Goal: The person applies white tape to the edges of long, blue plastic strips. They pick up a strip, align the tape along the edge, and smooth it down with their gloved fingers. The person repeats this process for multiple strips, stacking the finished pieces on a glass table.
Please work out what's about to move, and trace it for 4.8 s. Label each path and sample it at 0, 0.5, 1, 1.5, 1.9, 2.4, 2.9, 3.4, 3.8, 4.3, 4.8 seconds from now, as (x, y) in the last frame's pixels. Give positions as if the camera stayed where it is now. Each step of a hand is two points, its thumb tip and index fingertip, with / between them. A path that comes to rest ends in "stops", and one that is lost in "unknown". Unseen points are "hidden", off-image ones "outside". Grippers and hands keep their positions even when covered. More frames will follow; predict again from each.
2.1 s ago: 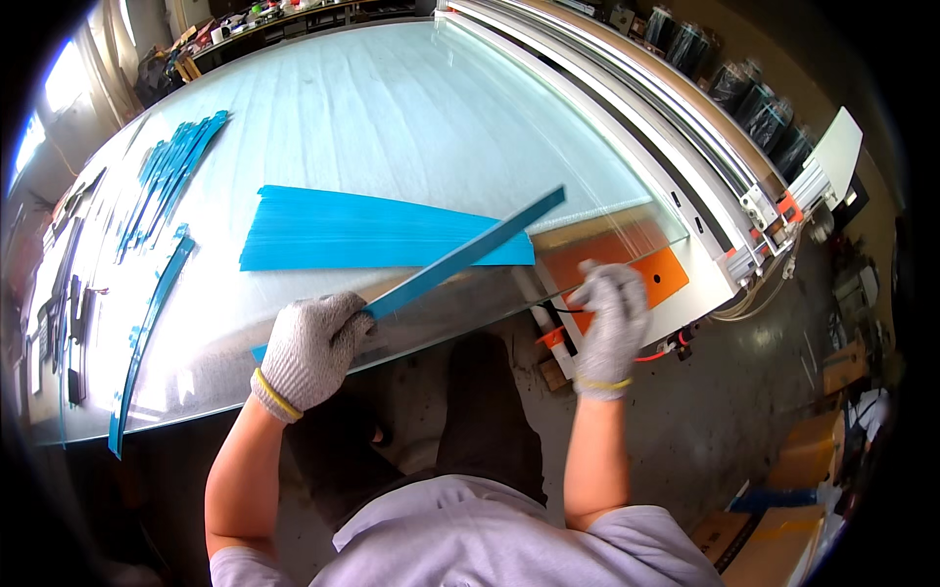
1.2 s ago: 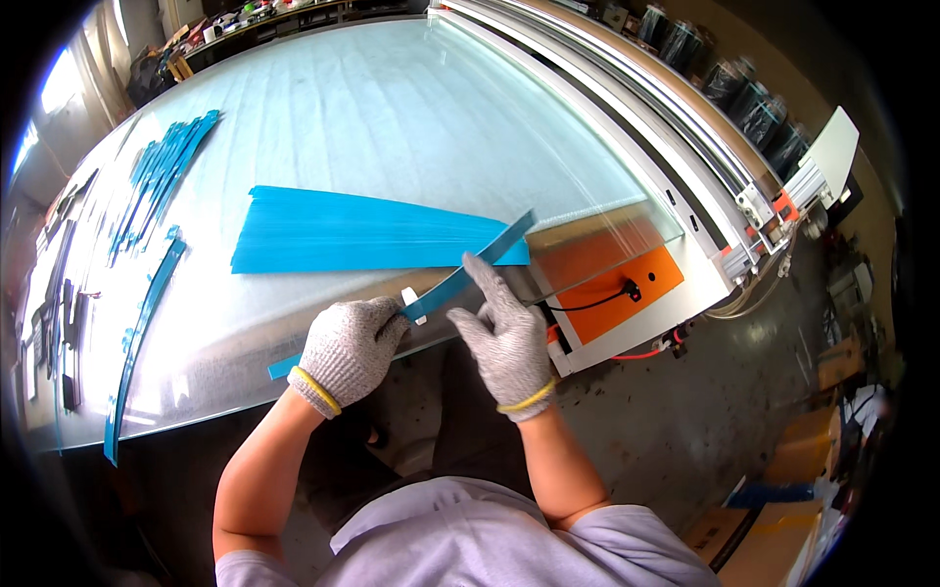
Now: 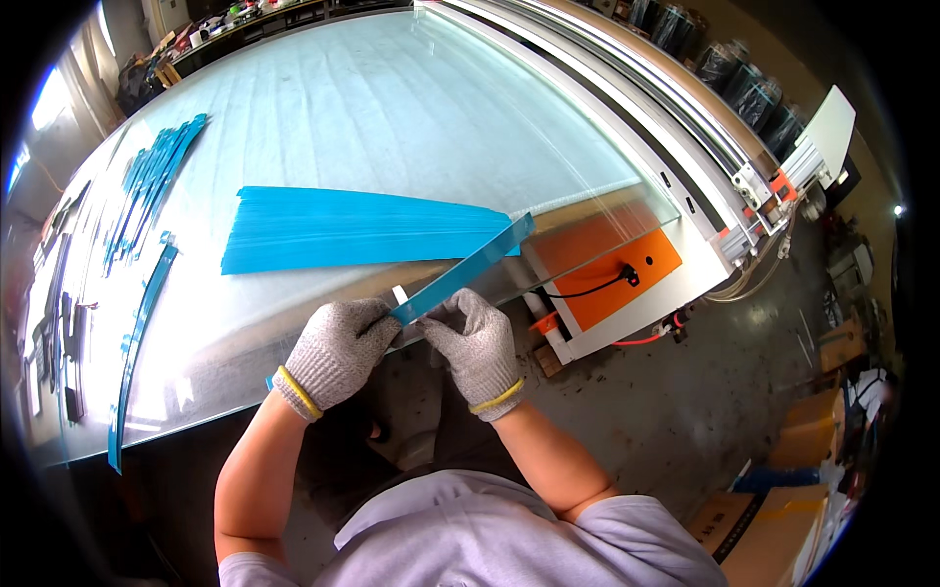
bundle of long blue strips: (416, 305) (424, 329) (418, 298) (446, 300) (305, 297) (135, 341) (147, 342) stops
small white tape roll: (401, 296) (408, 312) (428, 339) hidden hidden hidden (580, 193) stops
wide stack of blue strips: (364, 230) (364, 230) (364, 230) (364, 230) (364, 230) (364, 230) (360, 249) (391, 266) stops
left hand: (395, 325)/(391, 334) (409, 340)/(395, 339) (386, 330)/(388, 342) (412, 339)/(402, 356) (266, 359)/(279, 380) (126, 359)/(113, 344) (361, 328)/(359, 281) (394, 330)/(397, 306) (390, 332)/(392, 296) (389, 335)/(387, 298) (390, 336)/(383, 315)
right hand: (421, 317)/(429, 316) (431, 298)/(411, 280) (442, 342)/(433, 324) (421, 351)/(426, 344) (577, 239)/(580, 227) (530, 212)/(543, 180) (449, 286)/(467, 227) (521, 323)/(514, 330) (500, 331)/(497, 343) stops

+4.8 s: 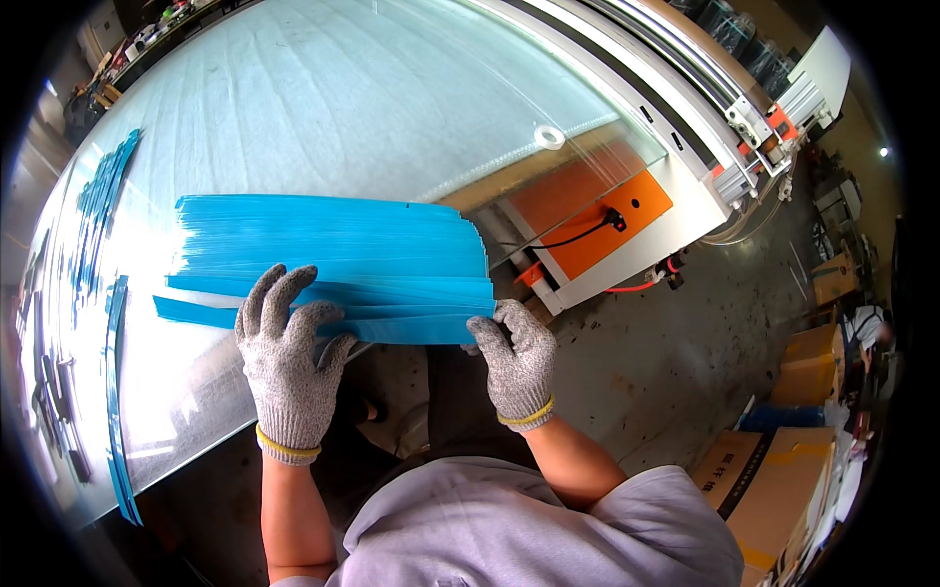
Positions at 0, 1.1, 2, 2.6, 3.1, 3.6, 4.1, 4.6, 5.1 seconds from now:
wide stack of blue strips: (338, 257) (336, 250) (336, 251) (336, 251) (336, 251) (336, 249) (331, 240) (331, 216) (315, 217)
bundle of long blue strips: (350, 326) (353, 334) (350, 332) (346, 345) (338, 348) (346, 350) (339, 351) (345, 336) (342, 329)
left hand: (345, 339)/(331, 320) (336, 338)/(335, 329) (326, 341)/(341, 289) (332, 343)/(345, 323) (326, 352)/(339, 281) (336, 354)/(343, 326) (325, 352)/(346, 302) (330, 347)/(344, 318) (329, 341)/(336, 313)
right hand: (468, 321)/(469, 319) (478, 322)/(484, 316) (468, 335)/(478, 322) (493, 310)/(467, 333) (463, 337)/(462, 329) (482, 297)/(474, 317) (477, 339)/(473, 330) (469, 207)/(474, 197) (439, 329)/(426, 309)

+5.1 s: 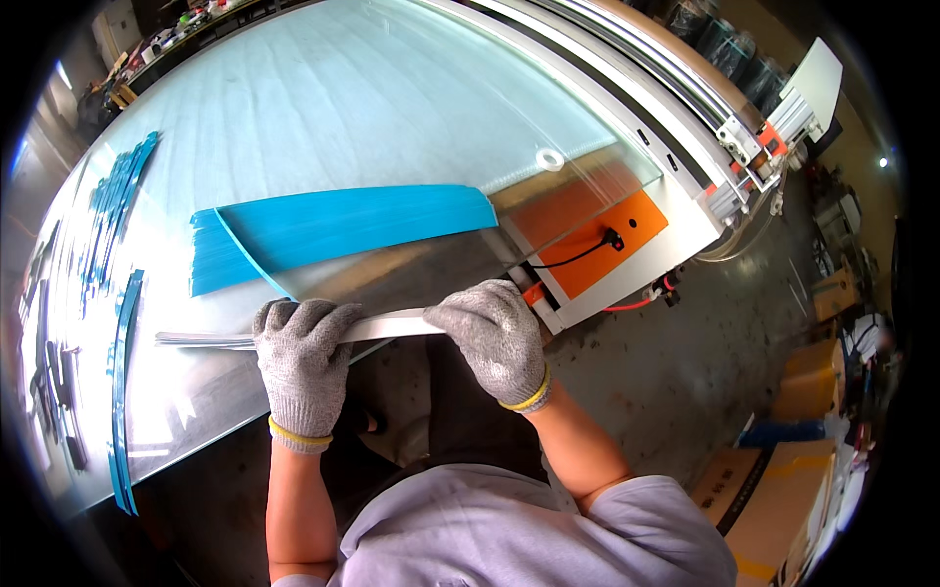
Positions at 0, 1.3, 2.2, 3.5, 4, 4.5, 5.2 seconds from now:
bundle of long blue strips: (355, 329) (336, 306) (325, 331) (259, 200) (264, 173) (221, 139) (192, 145)
left hand: (341, 340)/(350, 314) (329, 326)/(333, 278) (331, 325)/(343, 280) (173, 8)/outside outside unknown
right hand: (445, 332)/(434, 312) (425, 304)/(409, 288) (386, 320)/(367, 289) (343, 325)/(333, 295) (349, 321)/(338, 292) (354, 322)/(338, 293) (341, 337)/(329, 306)

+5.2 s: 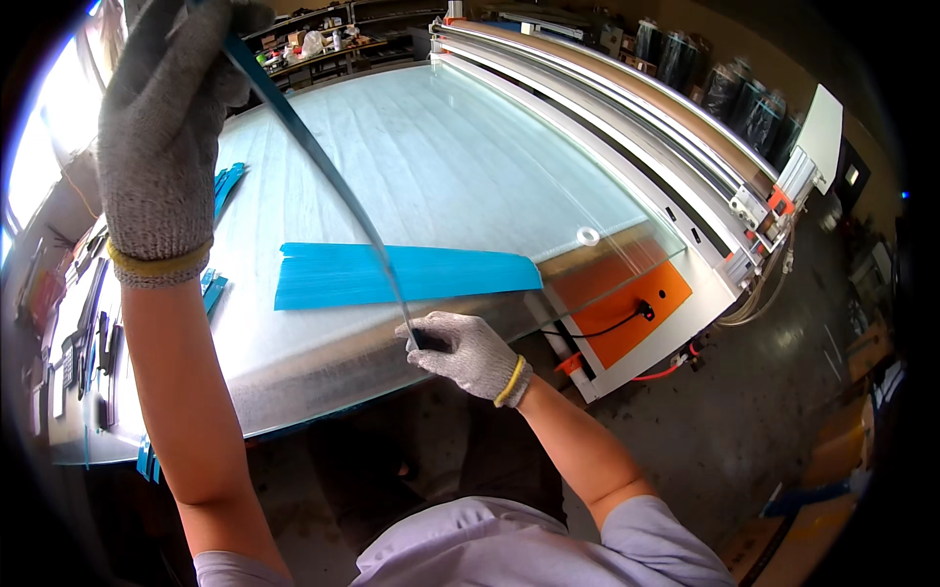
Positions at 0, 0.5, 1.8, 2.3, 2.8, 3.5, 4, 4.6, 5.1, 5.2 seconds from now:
bundle of long blue strips: (345, 191) (370, 356) (375, 370) (360, 368) (360, 375) (379, 376) stops
left hand: (210, 59)/outside (197, 347)/(194, 322) (462, 362)/(452, 356) (464, 361)/(442, 358) (463, 369)/(439, 370) (458, 375)/(445, 374) (463, 377)/(450, 375) (459, 383)/(450, 377) stops
right hand: (411, 360)/(404, 335) (503, 354)/(501, 330) (505, 342)/(503, 329) (490, 347)/(491, 331) (491, 363)/(503, 323) (501, 370)/(516, 327) (504, 381)/(521, 333) (498, 390)/(523, 344) (495, 398)/(515, 353) (495, 397)/(515, 353)

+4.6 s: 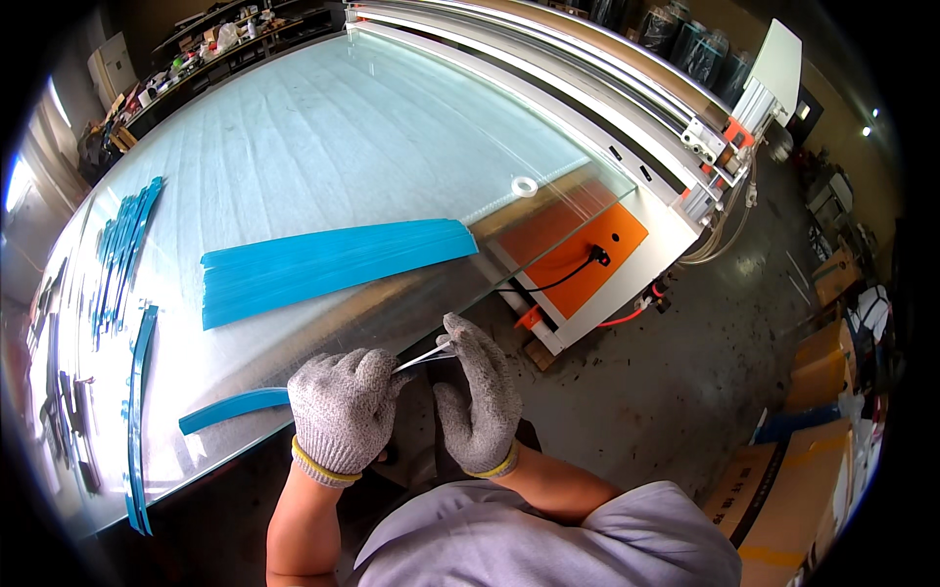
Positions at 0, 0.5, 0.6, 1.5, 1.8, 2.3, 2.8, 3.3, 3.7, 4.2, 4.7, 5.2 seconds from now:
small white tape roll: (523, 186) (523, 186) (523, 186) (523, 186) (526, 184) (471, 274) (424, 320) (424, 327) (423, 334) (425, 338) (429, 330) hidden
bundle of long blue strips: (313, 392) (313, 391) (314, 391) (308, 397) (303, 398) (297, 380) (308, 371) (318, 387) (322, 406) (325, 407) (320, 397) (308, 384)
left hand: (397, 378)/(385, 374) (396, 376)/(383, 372) (393, 377)/(383, 372) (383, 378)/(372, 386) (384, 371)/(366, 376) (361, 344)/(353, 355) (384, 320)/(373, 346) (405, 357)/(391, 378) (415, 403)/(396, 408) (419, 406)/(399, 417) (398, 373)/(389, 390) (413, 360)/(392, 363)
right hand: (442, 379)/(458, 326) (441, 387)/(450, 338) (441, 386)/(450, 338) (442, 330)/(442, 317) (518, 191)/(522, 178) (477, 281)/(473, 233) (441, 332)/(433, 321) (424, 349)/(421, 305) (474, 325)/(441, 323) (457, 339)/(448, 351) (426, 374)/(425, 349) (418, 361)/(426, 352)

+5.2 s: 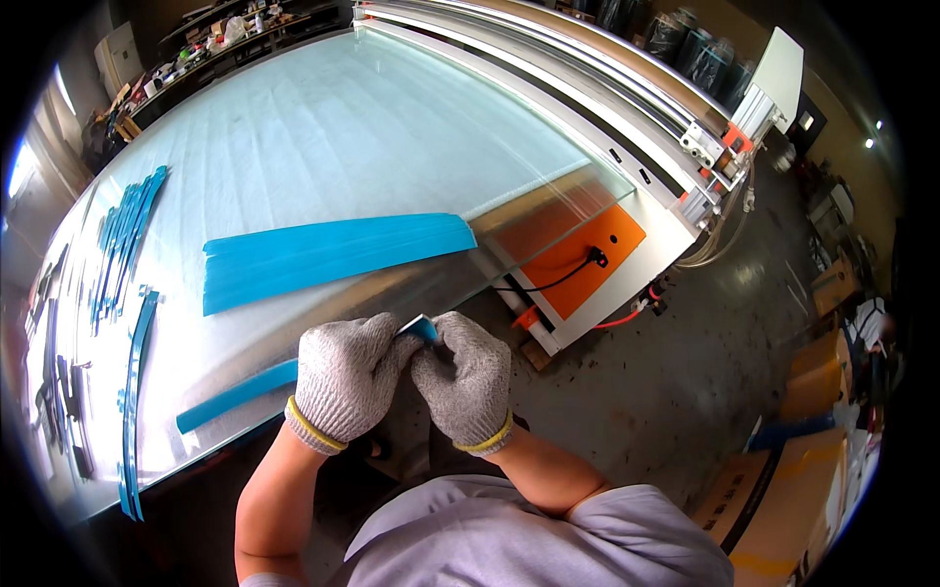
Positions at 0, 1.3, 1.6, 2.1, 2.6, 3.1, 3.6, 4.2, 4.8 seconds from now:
small white tape roll: hidden (574, 295) (570, 266) (472, 288) (363, 313) (362, 310) (371, 329) (378, 324) (373, 308)
bundle of long blue strips: (305, 368) (358, 371) (370, 351) (365, 299) (383, 302) (384, 327) (374, 301) (408, 314) (393, 323)
left hand: (410, 348)/(389, 350) (306, 387)/(305, 370) (321, 379)/(322, 373) (342, 326)/(351, 340) (358, 331)/(353, 337) (374, 340)/(369, 336) (355, 326)/(355, 338) (371, 340)/(368, 349) (381, 335)/(371, 335)
right hand: (414, 350)/(422, 341) (550, 311)/(584, 281) (560, 270)/(580, 243) (362, 334)/(352, 326) (382, 311)/(391, 244) (382, 300)/(363, 282) (400, 328)/(391, 330) (500, 286)/(495, 283) (391, 290)/(373, 280)

